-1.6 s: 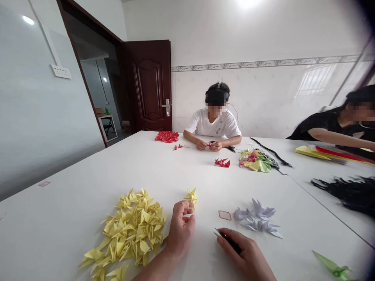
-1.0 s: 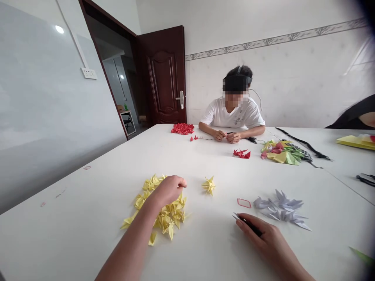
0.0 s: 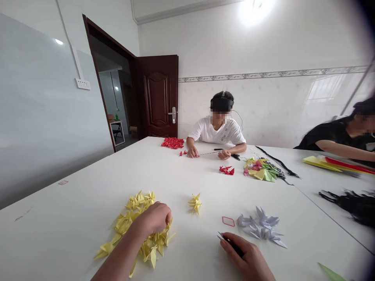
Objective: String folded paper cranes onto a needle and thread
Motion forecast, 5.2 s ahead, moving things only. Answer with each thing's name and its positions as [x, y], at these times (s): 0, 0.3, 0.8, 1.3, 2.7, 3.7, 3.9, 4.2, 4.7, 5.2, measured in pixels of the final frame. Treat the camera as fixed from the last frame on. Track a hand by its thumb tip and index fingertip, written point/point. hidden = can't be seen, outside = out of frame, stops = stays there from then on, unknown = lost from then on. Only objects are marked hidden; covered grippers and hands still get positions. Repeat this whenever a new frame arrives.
black-handled tweezers: [231, 244] [232, 243] [233, 238] [231, 241] [224, 245] [233, 241] [233, 241] [233, 238] [234, 243] [233, 239]
yellow paper crane: hidden [174, 215] [208, 238] [213, 235] [215, 237] [202, 212] [203, 215] [201, 206] stops
left hand: [162, 225]/[167, 228] [169, 212]/[172, 218] [206, 237]/[210, 240] [213, 232]/[215, 231] [211, 236]/[217, 232] [204, 217]/[203, 213] [207, 222]/[207, 215] [207, 228]/[210, 219] [171, 222]/[175, 219] [208, 226]/[209, 229]

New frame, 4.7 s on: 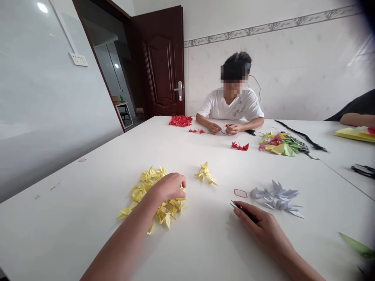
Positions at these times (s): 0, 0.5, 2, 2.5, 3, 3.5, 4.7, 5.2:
black-handled tweezers: [245, 212] [244, 208] [238, 217] [242, 212] [242, 214] [242, 214] [239, 216] [235, 213]
yellow paper crane: hidden [219, 199] [224, 208] [216, 189] [202, 181] hidden hidden hidden
left hand: [181, 193]/[185, 191] [219, 196]/[219, 199] [223, 206]/[228, 198] [215, 189]/[216, 187] [206, 185]/[202, 175] [174, 179]/[181, 176] [221, 203]/[223, 194] [222, 203]/[224, 196]
right hand: [235, 210]/[233, 205] [236, 207]/[232, 203] [233, 211]/[228, 214] [234, 209]/[229, 205] [233, 210]/[230, 207] [233, 211]/[229, 207] [233, 212]/[230, 219] [234, 215]/[231, 213]

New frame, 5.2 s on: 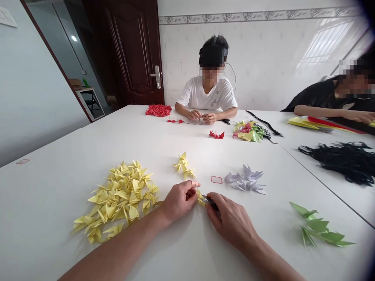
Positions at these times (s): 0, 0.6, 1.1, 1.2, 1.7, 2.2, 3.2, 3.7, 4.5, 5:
black-handled tweezers: [211, 202] [206, 202] [203, 201] [203, 202] [205, 200] [204, 201] [206, 201] [217, 201] stops
yellow paper crane: [200, 198] [202, 200] [201, 200] [201, 201] [201, 198] [201, 197] [198, 191] [174, 166] [175, 172] [172, 167]
left hand: [199, 194]/[201, 186] [199, 195]/[202, 186] [198, 196]/[201, 188] [198, 196]/[201, 188] [199, 194]/[201, 185] [200, 194]/[201, 186] [195, 189]/[197, 181] [173, 168]/[170, 163] [179, 175]/[182, 171] [143, 186]/[156, 180]
right hand: [210, 204]/[207, 202] [213, 204]/[209, 206] [208, 208]/[205, 203] [210, 207]/[205, 202] [213, 204]/[207, 201] [213, 204]/[207, 202] [211, 204]/[206, 196] stops

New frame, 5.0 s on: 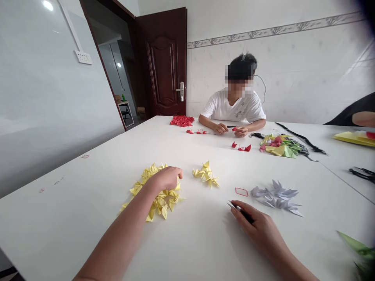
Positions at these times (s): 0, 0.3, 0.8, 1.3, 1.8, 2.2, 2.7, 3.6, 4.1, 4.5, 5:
yellow paper crane: hidden hidden [206, 192] [225, 201] [224, 199] [225, 199] [227, 199] [219, 190] [216, 180] stops
left hand: [174, 185]/[183, 181] [183, 186]/[192, 180] [200, 189]/[210, 184] [221, 201]/[228, 195] [220, 201]/[227, 190] [222, 201]/[227, 187] [221, 201]/[231, 188] [217, 191]/[219, 182] [195, 164]/[195, 158] [175, 180]/[179, 177] [176, 173]/[176, 176]
right hand: [233, 209]/[231, 205] [234, 208]/[231, 205] [234, 207]/[230, 204] [234, 210]/[226, 205] [233, 210]/[226, 205] [233, 208]/[224, 203] [234, 208]/[224, 202] [234, 205]/[228, 201] stops

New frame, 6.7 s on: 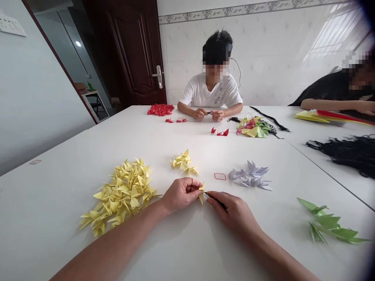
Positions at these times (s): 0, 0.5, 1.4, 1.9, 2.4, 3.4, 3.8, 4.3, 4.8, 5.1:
yellow paper crane: [202, 194] [201, 192] [178, 168] [179, 170] hidden hidden hidden hidden hidden hidden
yellow paper crane: hidden hidden hidden hidden hidden [202, 196] [202, 193] [188, 174] [178, 167] [179, 172]
left hand: [204, 193]/[204, 188] [201, 193]/[203, 189] [184, 174]/[178, 162] [180, 174]/[185, 172] [149, 173]/[150, 175] [201, 196]/[207, 177] [201, 195]/[206, 178] [191, 181]/[191, 170] [181, 177]/[179, 164] [180, 178]/[179, 164]

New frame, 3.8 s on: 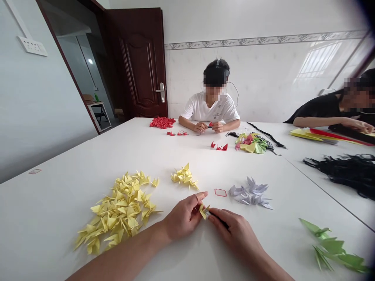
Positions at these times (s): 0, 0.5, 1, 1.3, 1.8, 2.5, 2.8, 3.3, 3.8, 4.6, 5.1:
black-handled tweezers: [219, 219] [221, 216] [220, 216] [220, 217] [220, 218] [224, 212] [223, 211] [220, 217] [218, 219] [217, 217] [214, 214]
yellow paper crane: [204, 211] [190, 190] [180, 182] [181, 187] hidden hidden hidden hidden hidden hidden hidden
yellow paper crane: [155, 183] [155, 183] [155, 183] [155, 183] [155, 185] [209, 214] [209, 213] [204, 207] stops
left hand: [203, 213]/[208, 195] [193, 197]/[193, 185] [182, 192]/[181, 179] [181, 193]/[182, 179] [146, 186]/[154, 184] [203, 220]/[209, 213] [205, 215]/[211, 200] [199, 211]/[206, 193] [201, 209]/[208, 197] stops
right hand: [213, 215]/[205, 214] [213, 213]/[210, 210] [212, 214]/[209, 210] [211, 214]/[210, 211] [211, 215]/[209, 211] [216, 208]/[213, 206] [216, 207]/[213, 206] [214, 215]/[207, 211] stops

